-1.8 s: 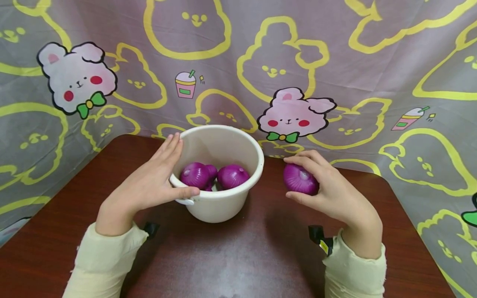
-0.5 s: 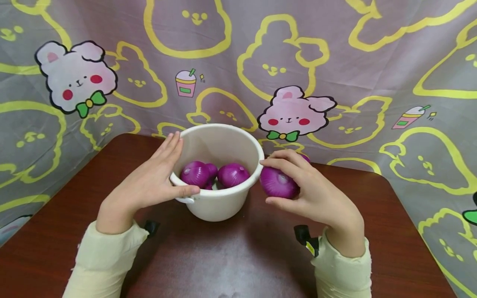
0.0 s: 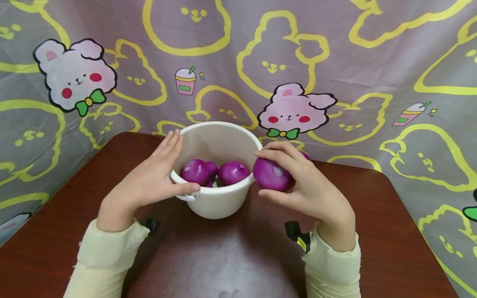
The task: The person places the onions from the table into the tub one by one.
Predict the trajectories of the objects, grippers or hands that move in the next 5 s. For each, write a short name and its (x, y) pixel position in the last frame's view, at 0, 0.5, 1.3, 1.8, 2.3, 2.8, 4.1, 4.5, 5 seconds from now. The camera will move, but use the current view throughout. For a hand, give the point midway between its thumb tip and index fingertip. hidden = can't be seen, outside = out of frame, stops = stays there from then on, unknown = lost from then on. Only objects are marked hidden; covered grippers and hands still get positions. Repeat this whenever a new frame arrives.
purple onion: (273, 174) (261, 169) (240, 166) (230, 166) (226, 167) (214, 183) stops
right hand: (257, 177) (245, 173) (224, 168) (214, 168) (213, 169) (216, 168) (244, 159) (256, 157) (266, 163)

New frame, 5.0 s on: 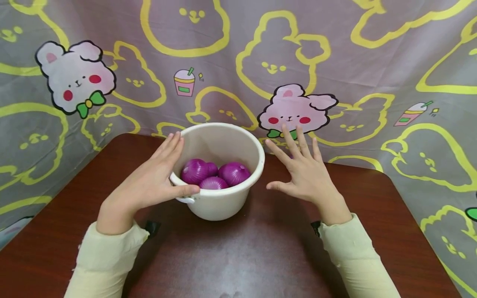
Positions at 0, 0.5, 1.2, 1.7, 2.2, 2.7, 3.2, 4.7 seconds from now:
purple onion: (298, 163) (298, 163) (298, 163) (298, 163) (298, 163) (298, 163) (298, 163) (295, 176)
right hand: (266, 165) (274, 165) (281, 161) unknown

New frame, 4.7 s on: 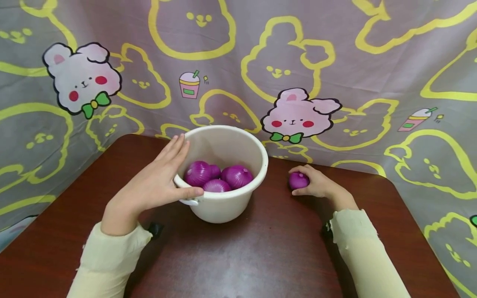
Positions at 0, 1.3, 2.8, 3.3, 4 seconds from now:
purple onion: (299, 180) (311, 183) (326, 180) (329, 179) (333, 176)
right hand: (291, 183) (302, 184) (316, 180) (318, 179) (320, 177)

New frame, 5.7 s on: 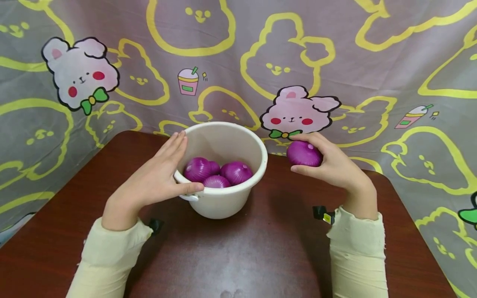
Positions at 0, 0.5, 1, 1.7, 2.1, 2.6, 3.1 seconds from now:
purple onion: (304, 154) (298, 149) (288, 148) (273, 145) (262, 144) (249, 148) (234, 152)
right hand: (291, 155) (285, 149) (275, 148) (259, 147) (248, 148) (236, 150) (222, 154)

